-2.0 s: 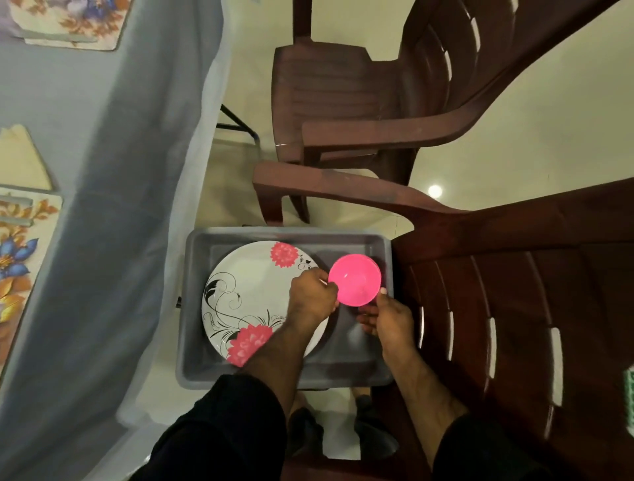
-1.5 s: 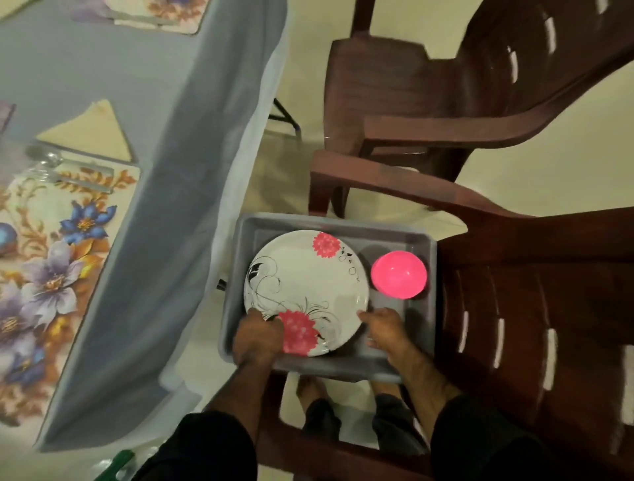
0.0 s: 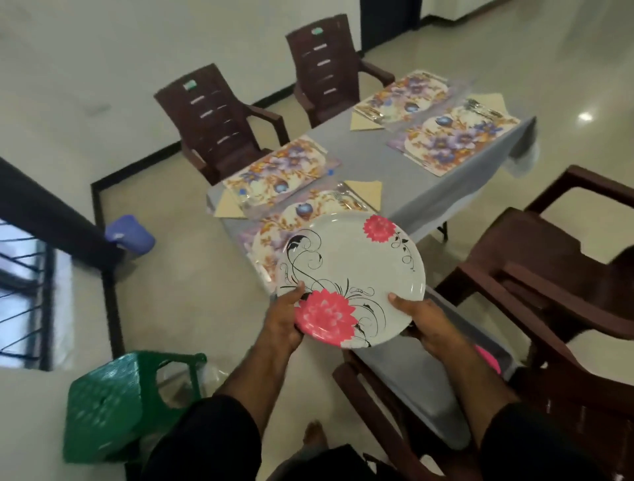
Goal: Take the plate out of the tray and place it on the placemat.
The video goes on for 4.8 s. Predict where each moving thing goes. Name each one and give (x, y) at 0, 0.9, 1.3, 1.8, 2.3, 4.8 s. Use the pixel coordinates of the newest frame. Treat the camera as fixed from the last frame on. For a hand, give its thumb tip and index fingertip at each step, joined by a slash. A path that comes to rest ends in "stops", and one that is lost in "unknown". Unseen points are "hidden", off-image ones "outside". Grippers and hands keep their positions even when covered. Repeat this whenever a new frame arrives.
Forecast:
white plate with pink flowers and black swirls: (352, 279) (147, 256) (167, 210) (190, 146) (273, 120) (312, 239)
white plate with red roses: hidden (115, 257) (135, 205) (156, 140) (209, 107) (236, 130)
left hand: (314, 284)/(312, 293) (70, 274)/(101, 272) (94, 212)/(114, 216) (129, 148)/(142, 153) (185, 111)/(196, 116) (209, 126)/(214, 132)
right hand: (386, 295)/(387, 294) (167, 235)/(178, 231) (186, 188)/(198, 187) (198, 126)/(206, 123) (268, 114)/(285, 113) (333, 249)/(335, 254)

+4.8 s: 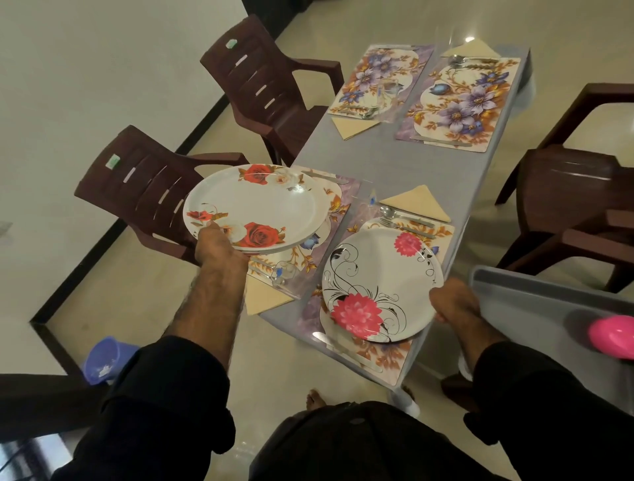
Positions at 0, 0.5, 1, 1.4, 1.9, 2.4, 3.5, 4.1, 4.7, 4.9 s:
white plate with pink flowers and black swirls: (382, 285) (377, 285) (378, 284) (374, 269) stops
white plate with red roses: (257, 206) (263, 205) (269, 204) (272, 200) (228, 192) (277, 178) (298, 212) (302, 214) (295, 218) (296, 218)
white plate with red roses: hidden hidden hidden hidden hidden (181, 188) (180, 183) (190, 180) stops
right hand: (434, 292)/(438, 297) (424, 303)/(435, 303) (424, 300)/(441, 299) (339, 211)/(341, 223) (265, 189)/(276, 190) (294, 172)/(310, 165) (321, 228)/(327, 230) (327, 229)/(338, 228) (322, 227)/(334, 228) (326, 220)/(338, 224)

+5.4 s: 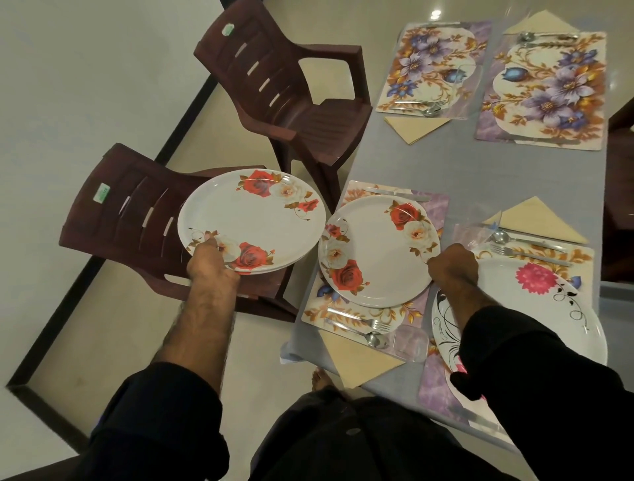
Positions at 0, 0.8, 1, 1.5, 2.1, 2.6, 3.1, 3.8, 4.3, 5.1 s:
white plate with red roses: (379, 250) (381, 236) stops
white plate with red roses: (252, 219) (177, 263) (106, 302) outside outside outside (22, 148) (88, 61) (151, 21) outside
left hand: (219, 232)/(218, 241) (139, 288)/(143, 284) (57, 332)/(75, 323) outside outside outside outside/(13, 158) (62, 51)/(81, 61) (133, 2)/(147, 15) outside
right hand: (429, 262)/(444, 262) (222, 248)/(235, 250) (143, 281)/(158, 277) (14, 334)/(35, 330) outside outside (38, 141)/(47, 149) (98, 62)/(105, 72) (159, 25)/(162, 36) outside

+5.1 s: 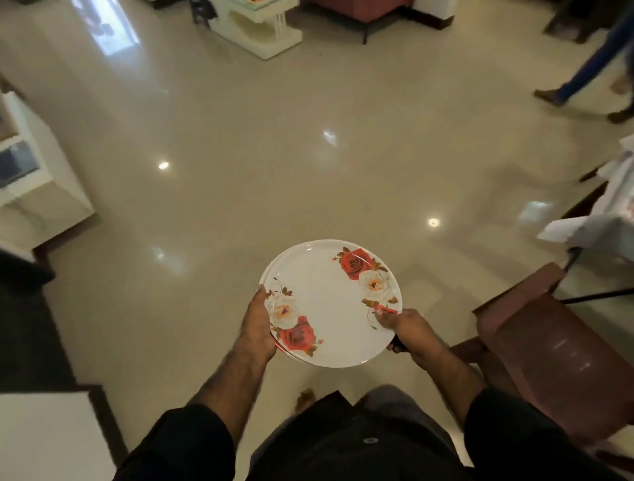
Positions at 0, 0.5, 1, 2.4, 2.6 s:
white plate with red roses: (333, 303) (406, 198) (493, 155) outside outside
white plate with red roses: hidden hidden (485, 148) outside outside
left hand: (268, 286)/(290, 294) (362, 164)/(374, 181) (465, 116)/(469, 135) outside outside
right hand: (377, 311)/(378, 325) (443, 211)/(438, 222) (520, 165)/(514, 180) outside outside

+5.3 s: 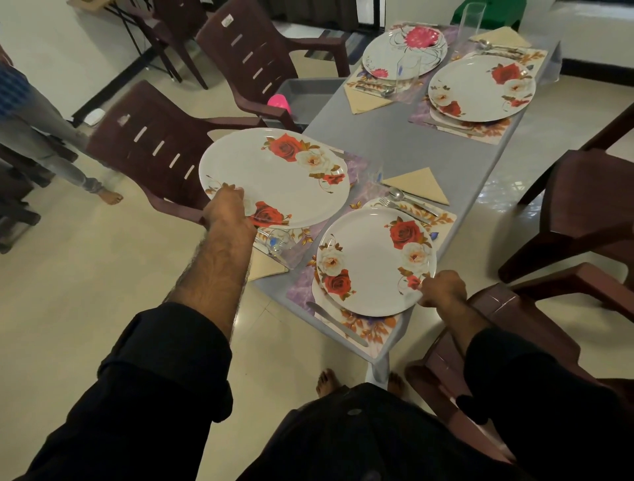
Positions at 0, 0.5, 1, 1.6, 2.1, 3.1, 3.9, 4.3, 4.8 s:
white plate with red roses: (274, 178) (274, 177) (271, 180) (214, 180) (273, 181) (292, 199) (298, 194) stops
left hand: (244, 191)/(237, 193) (239, 191)/(232, 193) (237, 194)/(231, 196) (172, 187)/(181, 187) (204, 176)/(212, 191) (252, 185)/(253, 185) (265, 177)/(264, 176) (262, 178)/(262, 174) (207, 151)/(201, 141)
right hand: (417, 289)/(430, 288) (417, 297)/(431, 293) (397, 265)/(414, 261) (245, 192)/(252, 194) (289, 179)/(295, 179) (318, 205)/(334, 213) (324, 205)/(338, 211) (320, 201)/(339, 208) (250, 154)/(275, 138)

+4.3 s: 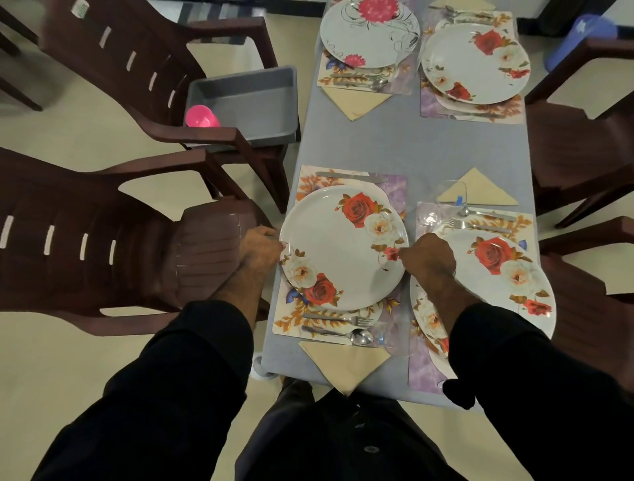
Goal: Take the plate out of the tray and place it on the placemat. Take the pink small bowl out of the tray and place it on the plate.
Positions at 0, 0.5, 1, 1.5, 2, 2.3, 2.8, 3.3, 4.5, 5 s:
left hand: (286, 242)/(277, 234) (217, 244)/(187, 228) (51, 379)/(31, 371) outside outside outside outside outside outside outside
right hand: (394, 251)/(416, 250) (300, 229)/(326, 194) (112, 353)/(135, 305) outside/(1, 351) outside outside outside outside outside outside

